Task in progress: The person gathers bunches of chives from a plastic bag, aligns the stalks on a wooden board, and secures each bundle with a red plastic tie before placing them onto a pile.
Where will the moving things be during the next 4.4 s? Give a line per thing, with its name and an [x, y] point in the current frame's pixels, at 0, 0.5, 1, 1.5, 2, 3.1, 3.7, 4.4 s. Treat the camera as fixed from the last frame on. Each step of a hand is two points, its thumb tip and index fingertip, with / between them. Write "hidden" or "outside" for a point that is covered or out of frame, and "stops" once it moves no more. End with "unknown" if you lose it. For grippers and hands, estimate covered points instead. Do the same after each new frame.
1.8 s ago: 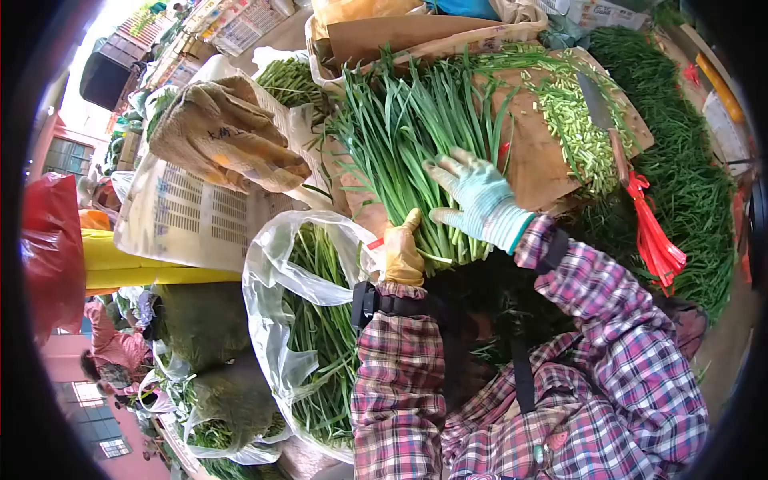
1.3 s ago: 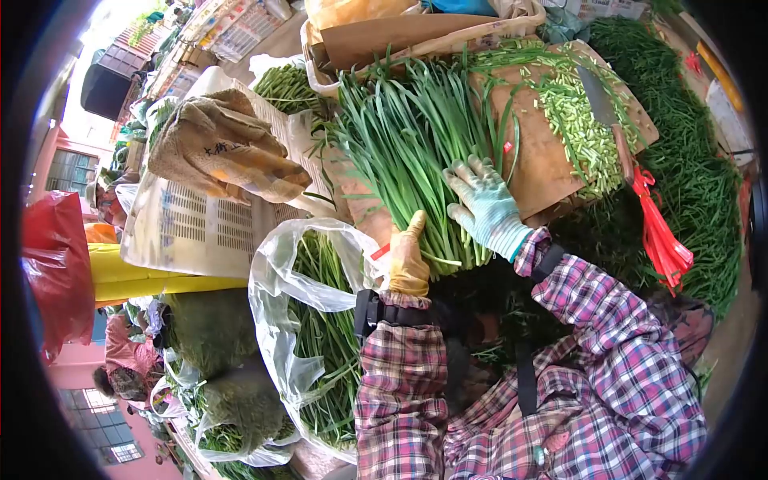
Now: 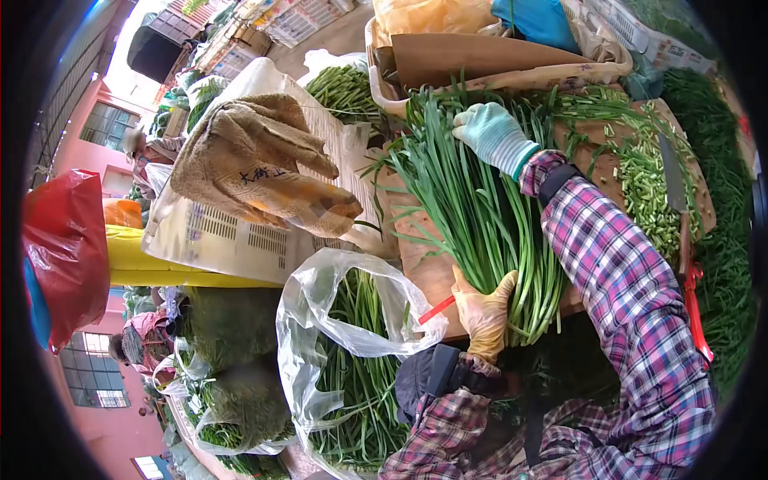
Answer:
large bunch of trimmed chives: [482, 210] [490, 208] [498, 226] [494, 229] [489, 226] [489, 226] [491, 227] [497, 236]
red plastic tie: [436, 310] [436, 310] [436, 310] [436, 310] [424, 319] [424, 306] [463, 290] [551, 285]
left hand: [515, 274]/[457, 257] [503, 276]/[467, 257] [489, 280]/[474, 262] [433, 298]/[442, 293] [440, 296]/[449, 290] [438, 287]/[443, 283] [496, 279]/[453, 262] [490, 310]/[464, 261]
right hand: [468, 134]/[464, 131] [575, 247]/[579, 260] [583, 293]/[577, 294] [576, 262]/[571, 252] [551, 260]/[553, 248] [581, 228]/[577, 229] [524, 274]/[516, 259] [563, 273]/[553, 255]

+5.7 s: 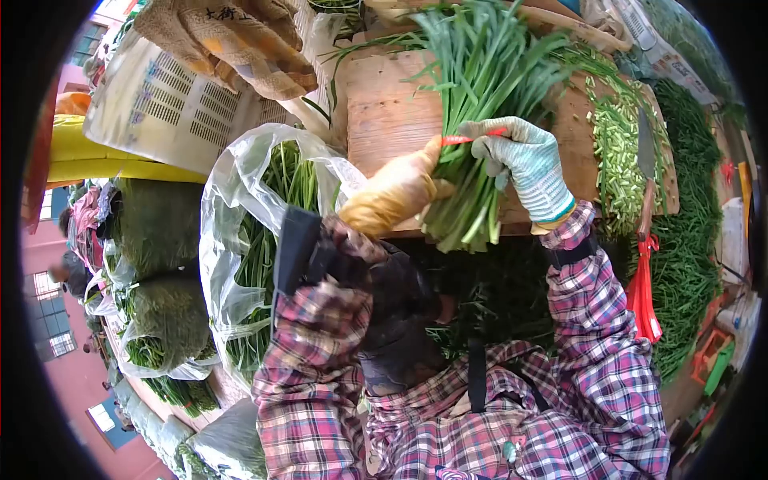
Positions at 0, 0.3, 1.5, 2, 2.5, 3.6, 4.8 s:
large bunch of trimmed chives: [478, 114] [477, 108] [517, 95] [507, 113] [489, 118] stops
red plastic tie: [462, 139] [449, 142] [432, 113] [418, 101] [397, 100] stops
handful of untrimmed chives: hidden hidden hidden hidden [307, 273] [311, 234] [317, 348]
left hand: [452, 189]/[449, 142] [481, 223]/[423, 138] [476, 194]/[440, 144] [476, 208]/[413, 122] [296, 252]/[298, 248] [303, 171]/[290, 157] [155, 189]/[185, 158]
right hand: [485, 136]/[478, 133] [461, 136]/[455, 130] [502, 150]/[502, 117] [586, 207]/[592, 185] [542, 232]/[537, 211] [481, 270]/[476, 252] [300, 376]/[290, 351]

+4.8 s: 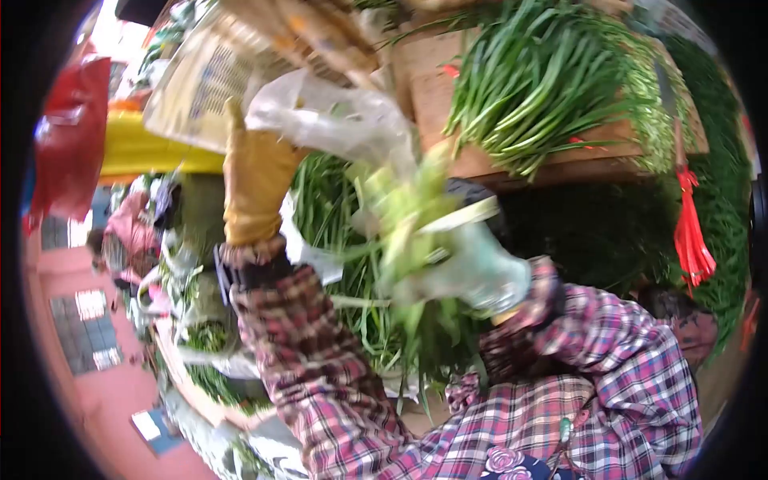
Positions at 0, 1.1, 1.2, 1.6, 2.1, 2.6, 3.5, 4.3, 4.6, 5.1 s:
handful of untrimmed chives: [420, 252] [699, 311] [701, 300] [685, 229] [704, 226] [702, 231] [704, 245] [700, 281] [733, 279] [676, 234]
left hand: [254, 125]/[273, 116] [674, 200]/[692, 213] [690, 202]/[697, 210] [695, 223]/[697, 214] [697, 251]/[697, 228] [706, 255]/[704, 231] [674, 233]/[685, 204] [711, 238]/[714, 214] [742, 231]/[734, 233] [694, 155]/[695, 155]
right hand: [401, 286]/[392, 260] [728, 364]/[731, 350] [718, 364]/[725, 338] [707, 331]/[709, 301] [710, 217]/[715, 175] [717, 194]/[720, 162] [743, 247]/[742, 221] unknown

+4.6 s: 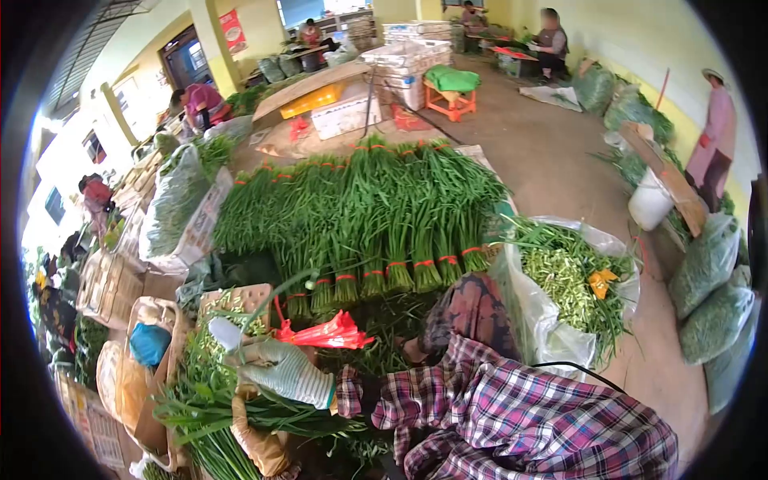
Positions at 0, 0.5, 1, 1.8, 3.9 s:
handful of untrimmed chives: [264, 414] [285, 420] [261, 455] [269, 477] outside
left hand: [235, 398]/[249, 390] [216, 431]/[221, 417] outside/[214, 473] outside outside
right hand: [238, 366]/[227, 353] [342, 283]/[335, 278] [355, 274]/[340, 276] [291, 436]/[275, 430] outside

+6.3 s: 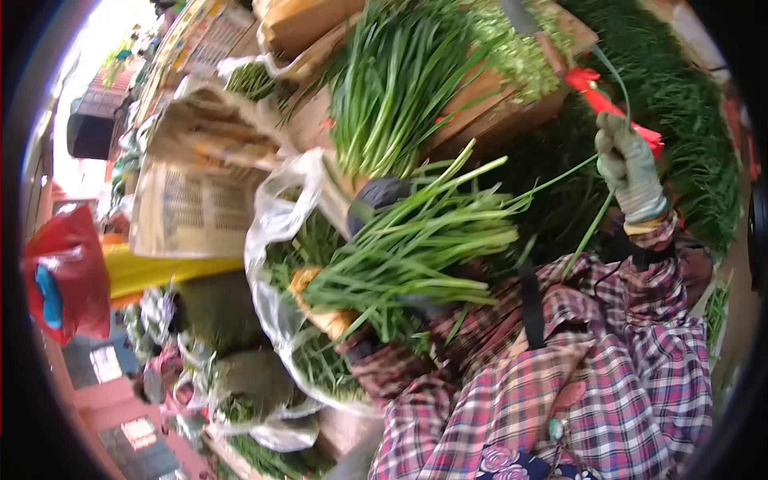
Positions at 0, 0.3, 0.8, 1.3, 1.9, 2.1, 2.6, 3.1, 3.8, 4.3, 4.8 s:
handful of untrimmed chives: [402, 246] [396, 254] [388, 261] [386, 269] [384, 287] [382, 284] [377, 286] [357, 300] [351, 307] [346, 323] [333, 324]
single chive stalk: hidden hidden hidden [501, 137] [456, 173] [490, 143] [478, 153] [436, 194] [324, 231] [289, 243] [204, 236]
left hand: [301, 282]/[300, 283] [292, 275]/[303, 264] [277, 274]/[281, 274] [267, 283]/[269, 288] [264, 285]/[268, 283] [262, 278]/[265, 283] [265, 278]/[276, 283] [271, 291]/[280, 292] [286, 297]/[296, 297] [296, 317]/[304, 319] [286, 330]/[297, 327]
right hand: [614, 120]/[597, 130] [701, 101]/[688, 96] [508, 156]/[492, 123] [519, 165]/[515, 162] [485, 212]/[479, 213] [509, 173]/[510, 164] [476, 189]/[473, 198] [483, 178]/[458, 147] [245, 213]/[233, 196] [318, 262]/[314, 239] [201, 215]/[209, 203]

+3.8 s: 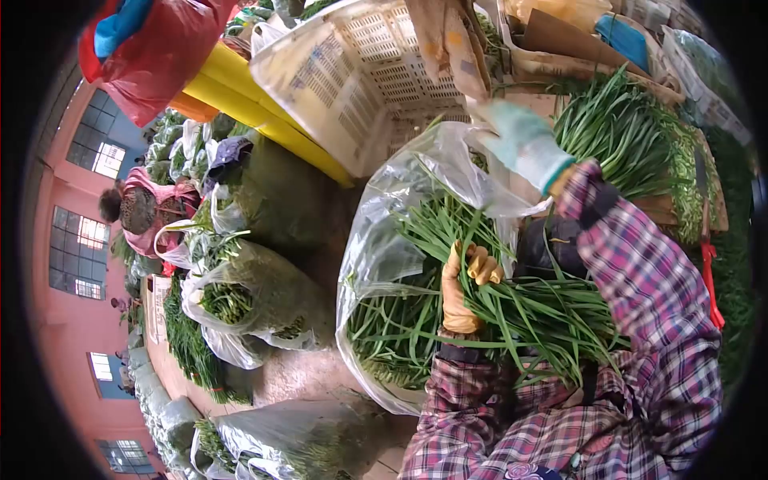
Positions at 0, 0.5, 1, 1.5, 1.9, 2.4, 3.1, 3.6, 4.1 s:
handful of untrimmed chives: [528, 302] [509, 314] [515, 310] [520, 299] [536, 313] [508, 290] [508, 292] [536, 299] [539, 298]
single chive stalk: [523, 215] [448, 193] [386, 113] hidden hidden hidden hidden hidden hidden
left hand: [454, 246]/[468, 255] [445, 273]/[459, 283] [436, 280]/[454, 286] [420, 241]/[432, 242] [432, 247]/[438, 246] [416, 235]/[432, 245] [439, 267]/[447, 264] stops
right hand: [477, 137]/[471, 111] [468, 232]/[473, 209] [411, 93]/[418, 91] [603, 269]/[599, 226] [606, 351]/[599, 332] [641, 333]/[643, 329] [626, 294]/[624, 286] [620, 293]/[610, 288] [624, 295]/[605, 286]

